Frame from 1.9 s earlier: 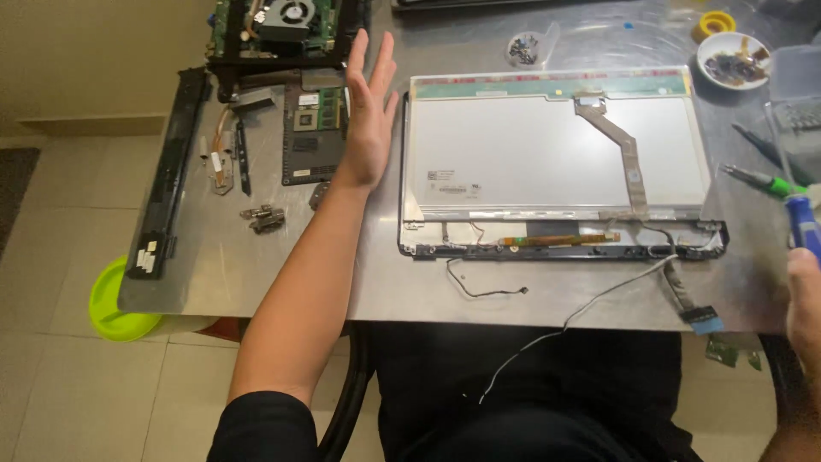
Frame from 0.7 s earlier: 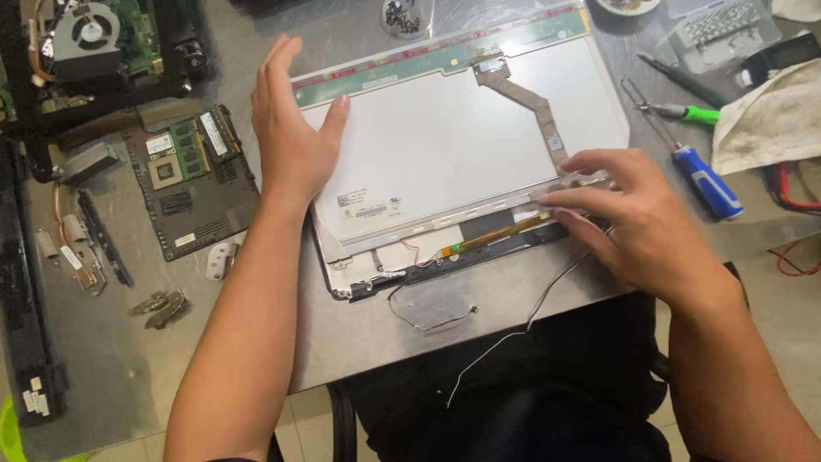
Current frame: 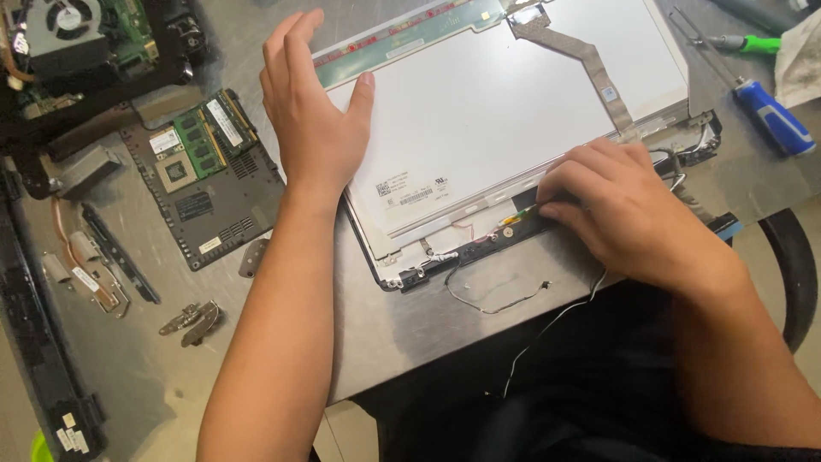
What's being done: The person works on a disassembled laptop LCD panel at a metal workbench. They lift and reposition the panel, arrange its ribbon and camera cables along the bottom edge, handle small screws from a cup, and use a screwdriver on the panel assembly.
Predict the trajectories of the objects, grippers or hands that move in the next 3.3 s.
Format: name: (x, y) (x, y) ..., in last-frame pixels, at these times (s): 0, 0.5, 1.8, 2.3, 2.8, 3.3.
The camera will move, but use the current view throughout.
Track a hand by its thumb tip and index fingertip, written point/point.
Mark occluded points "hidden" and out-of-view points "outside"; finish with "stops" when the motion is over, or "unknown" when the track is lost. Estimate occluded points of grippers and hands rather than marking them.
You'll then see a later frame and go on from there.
white laptop LCD panel: (500, 115) (500, 112) (495, 85) (500, 76) (507, 59) (513, 62)
narrow orange inverter board: (523, 216) (500, 226) (550, 203) stops
left hand: (363, 80)/(321, 19) (368, 85)/(335, 32) (332, 64)/(224, 1) (323, 74)/(218, 10) (318, 75)/(237, 20) (332, 80)/(269, 23)
right hand: (543, 210)/(548, 205) (514, 227)/(513, 223) outside outside (680, 10)/outside (666, 8)/outside

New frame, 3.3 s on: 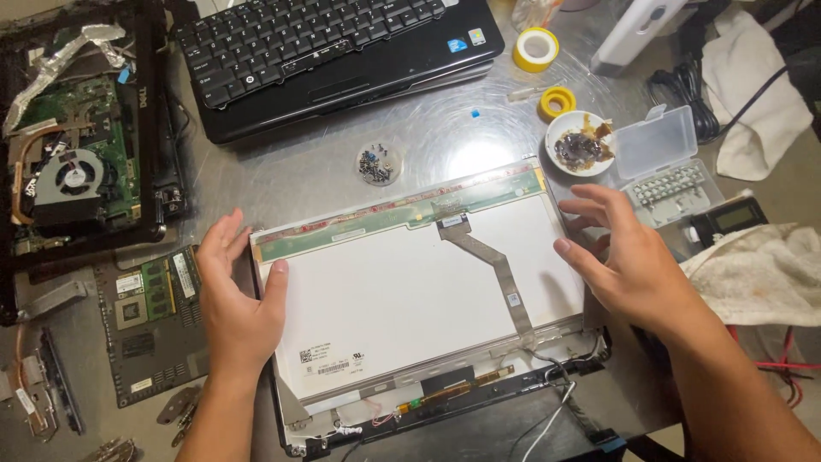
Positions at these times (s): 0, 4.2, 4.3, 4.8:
white laptop LCD panel: (421, 285) (427, 289) (419, 296) (410, 307)
left hand: (278, 265)/(232, 222) (205, 281)/(166, 251) (212, 276)/(171, 247) (228, 289)/(233, 240)
right hand: (560, 247)/(576, 195) (567, 249)/(555, 220) (573, 243)/(572, 228) (564, 272)/(560, 251)

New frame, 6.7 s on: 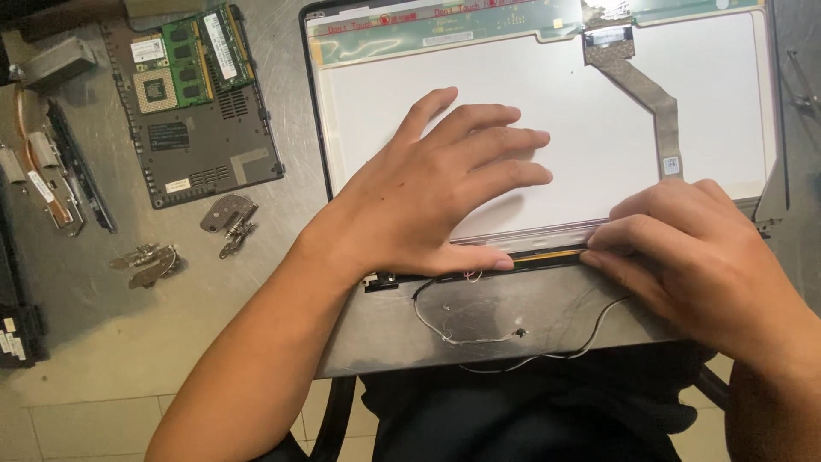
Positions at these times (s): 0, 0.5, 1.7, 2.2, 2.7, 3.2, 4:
white laptop LCD panel: (545, 126) (526, 117) (531, 119) (545, 121) (548, 120) (546, 122) (546, 114)
narrow orange inverter board: (552, 257) (575, 251) (562, 265) (553, 258) (550, 254) (548, 250) (560, 245)
left hand: (508, 266)/(542, 176) (500, 265)/(548, 179) (454, 156)/(464, 66) (467, 173)/(487, 88) (471, 302)/(524, 154) (462, 272)/(514, 154) (481, 246)/(506, 136)
right hand: (590, 255)/(602, 245) (676, 234)/(706, 215) (698, 225)/(720, 198) (608, 261)/(619, 247) (615, 241)/(616, 235) (620, 239)/(622, 237) (630, 235)/(631, 232)

